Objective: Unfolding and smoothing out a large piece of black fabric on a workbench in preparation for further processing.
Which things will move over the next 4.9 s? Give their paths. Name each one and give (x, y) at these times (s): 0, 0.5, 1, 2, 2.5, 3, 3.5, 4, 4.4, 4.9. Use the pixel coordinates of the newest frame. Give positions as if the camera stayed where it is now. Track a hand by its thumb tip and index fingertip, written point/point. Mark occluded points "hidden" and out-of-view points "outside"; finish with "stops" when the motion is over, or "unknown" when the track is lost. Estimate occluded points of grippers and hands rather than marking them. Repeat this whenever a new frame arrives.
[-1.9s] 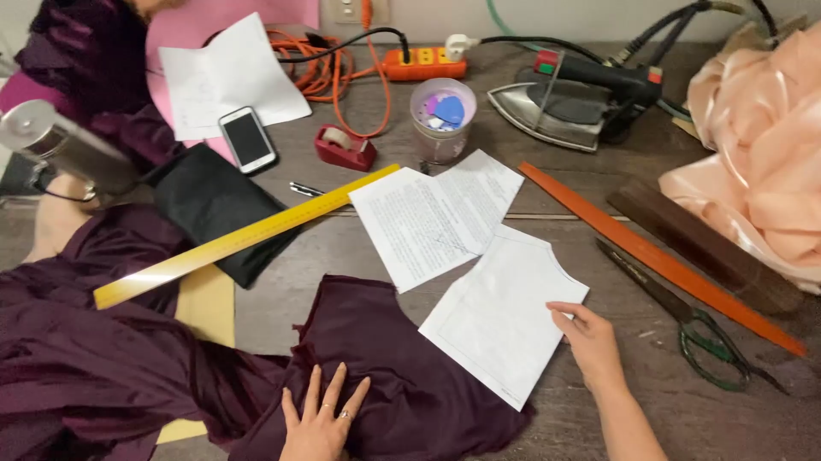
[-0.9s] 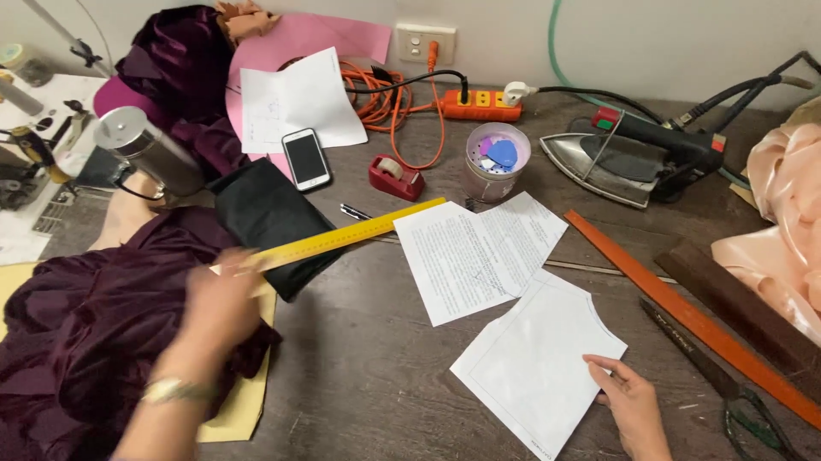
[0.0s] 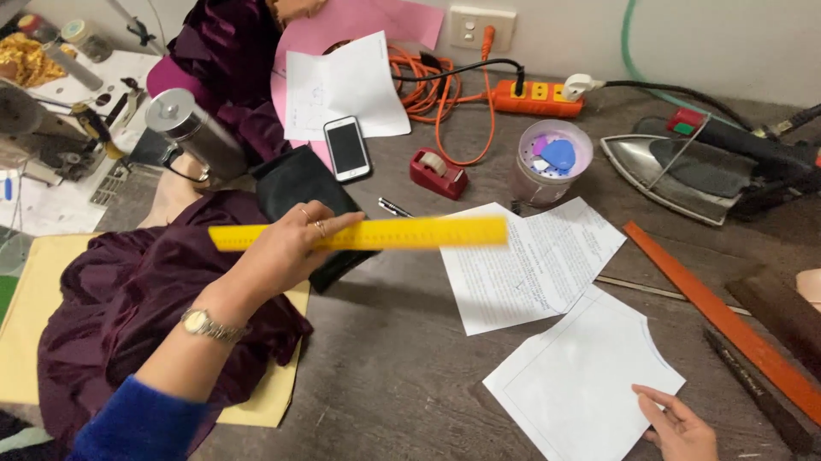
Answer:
yellow ruler: (359, 234) (272, 332) (281, 306) stops
black fabric: (308, 199) (308, 199) (318, 210) (497, 359) outside outside outside outside (694, 445) (695, 434)
paper pattern piece with printed text: (529, 262) (529, 262) (529, 262) (529, 262) (529, 262) (518, 260) (409, 248) (404, 279) stops
plain white paper pattern piece: (584, 374) (584, 374) (584, 374) (584, 374) (584, 374) (584, 374) (584, 374) (584, 374) (549, 373) (497, 395)
left hand: (330, 247)/(360, 214) (241, 320)/(285, 315) (309, 232)/(289, 249) (446, 334)/(435, 332) (455, 292)/(422, 283) (469, 280)/(440, 272) (357, 277)/(341, 279) (476, 351)/(456, 316) (479, 369)/(489, 365) (428, 399)/(454, 386)
right hand: (641, 388)/(632, 385) (643, 390)/(635, 387) (633, 393)/(621, 385) (599, 437)/(556, 366) outside outside outside outside outside/(702, 455) (731, 430)/(723, 391)

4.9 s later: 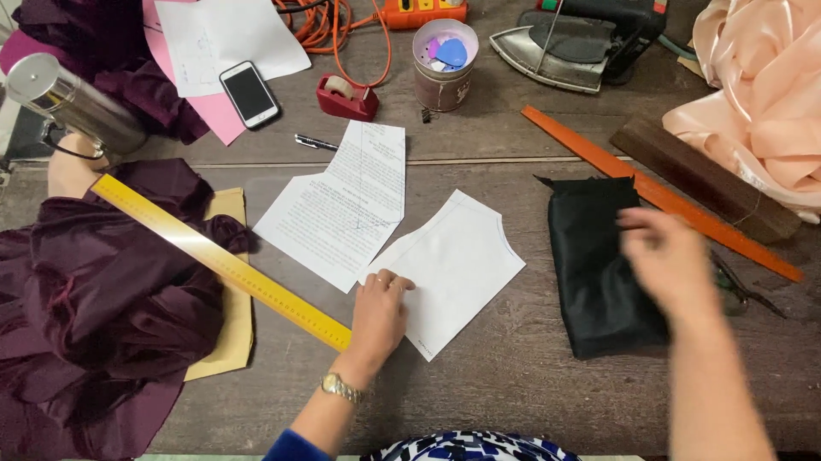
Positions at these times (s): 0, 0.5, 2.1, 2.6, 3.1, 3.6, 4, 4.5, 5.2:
black fabric: (603, 266) (603, 266) (603, 266) (603, 266) (603, 266) (603, 266) (603, 266) (604, 274) (532, 277)
plain white paper pattern piece: (443, 271) (445, 271) (448, 276) (447, 276) (444, 279) (449, 281) (451, 278) (423, 277) (382, 282)
left hand: (390, 307)/(410, 289) (417, 329)/(427, 311) unknown
right hand: (629, 245)/(620, 219) (524, 264)/(526, 253) (517, 263)/(516, 275) (517, 261)/(517, 274) (515, 264)/(516, 275) (518, 275)/(513, 277) (540, 266)/(535, 263) (635, 262)/(646, 255) (585, 263)/(578, 264)

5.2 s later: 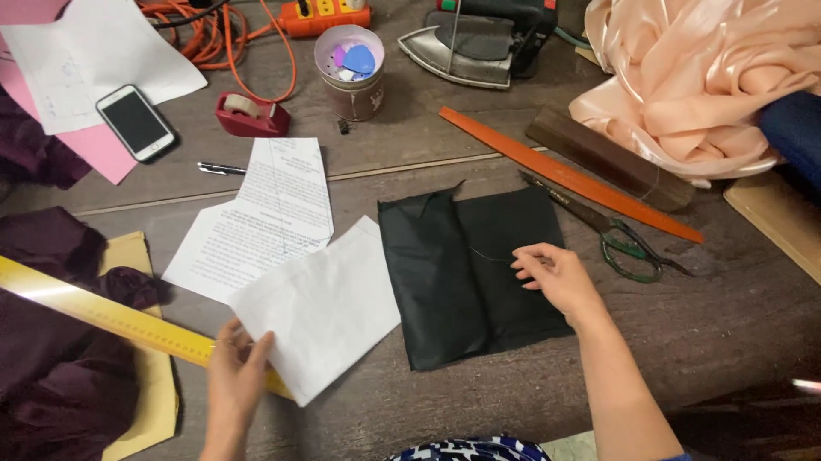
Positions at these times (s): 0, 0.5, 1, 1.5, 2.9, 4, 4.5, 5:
black fabric: (472, 275) (479, 268) (440, 277) (435, 275) (386, 282) (420, 278) (412, 279) (411, 278)
plain white paper pattern piece: (321, 307) (249, 286) (177, 301) stops
left hand: (269, 335)/(248, 317) (236, 309)/(198, 291) (318, 309)/(285, 280) (434, 340)/(438, 302) (214, 351)/(184, 348) (182, 356)/(169, 316) (261, 247)/(249, 219) (228, 247)/(242, 230)
right hand: (518, 255)/(512, 256) (448, 272)/(454, 255) (543, 248)/(541, 245) (561, 249)/(574, 240) (541, 227)/(551, 222) (588, 215)/(586, 182) (491, 216)/(485, 208) (452, 203)/(458, 198)

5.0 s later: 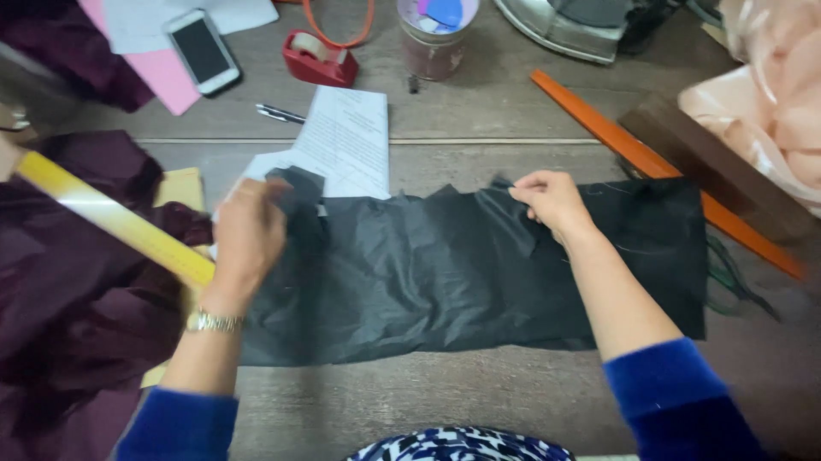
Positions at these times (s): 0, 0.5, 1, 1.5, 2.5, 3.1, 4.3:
black fabric: (455, 266) (450, 271) (445, 270) (451, 269) (428, 259) (417, 30) (425, 200)
left hand: (274, 204)/(290, 189) (339, 254)/(333, 246) (328, 278)/(329, 272) (329, 333)/(339, 324) (240, 191)/(248, 186) (132, 30)/outside (383, 277)/(367, 271)
right hand: (514, 192)/(520, 187) (551, 206)/(549, 197) (555, 266)/(554, 242) (532, 285)/(545, 237) (540, 333)/(516, 323) (674, 67)/(667, 59) (602, 273)/(586, 267)

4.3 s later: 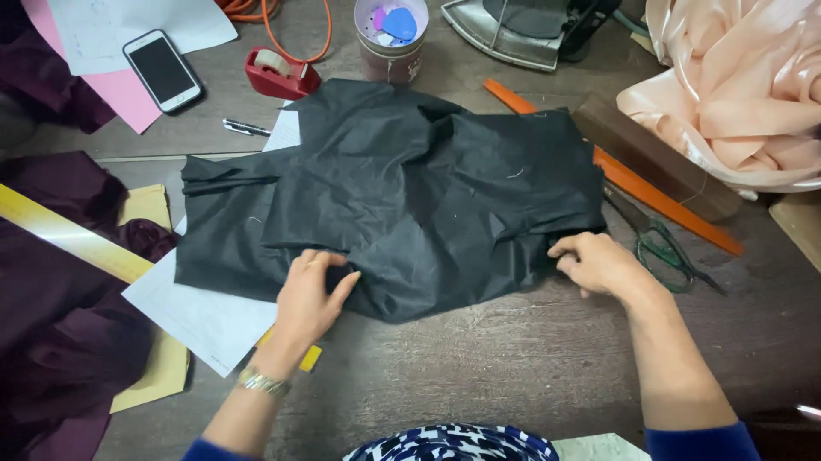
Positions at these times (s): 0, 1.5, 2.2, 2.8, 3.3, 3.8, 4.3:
black fabric: (395, 202) (387, 232) (396, 231) (418, 227) (438, 219) (393, 201) (416, 201)
left hand: (358, 279)/(343, 275) (393, 252)/(392, 215) (342, 143)/(347, 143) (322, 102)/(324, 103) (353, 57)/(351, 65) (522, 182)/(512, 156) (591, 286)/(588, 287)
right hand: (564, 261)/(550, 257) (520, 169)/(516, 173) (611, 182)/(608, 164) (671, 155)/(667, 142) (677, 132)/(706, 136) (610, 146)/(611, 151) (688, 82)/(674, 89)

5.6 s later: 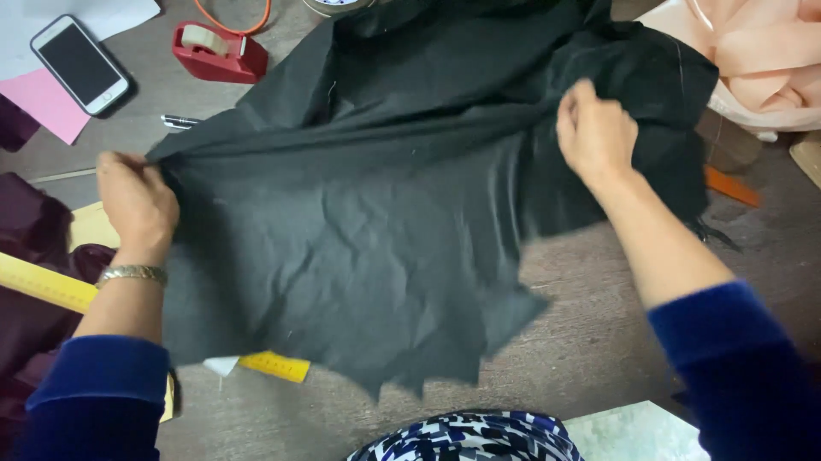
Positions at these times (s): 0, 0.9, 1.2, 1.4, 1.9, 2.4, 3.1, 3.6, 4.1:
black fabric: (410, 186) (404, 185) (391, 181) (395, 185) (399, 190) (401, 197) (400, 195) stops
left hand: (143, 174)/(140, 164) (283, 316)/(279, 300) (210, 303)/(202, 295) (183, 292)/(164, 285) (189, 301)/(170, 284) (194, 295)/(182, 278) (255, 305)/(246, 277) (300, 327)/(296, 300) (299, 329)/(294, 303)
right hand: (565, 111)/(570, 111) (518, 318)/(522, 316) (582, 236)/(580, 244) (586, 209)/(592, 203) (617, 196)/(616, 194) (636, 186)/(625, 184) (569, 194)/(561, 184) (517, 309)/(508, 295) (558, 353)/(552, 358)

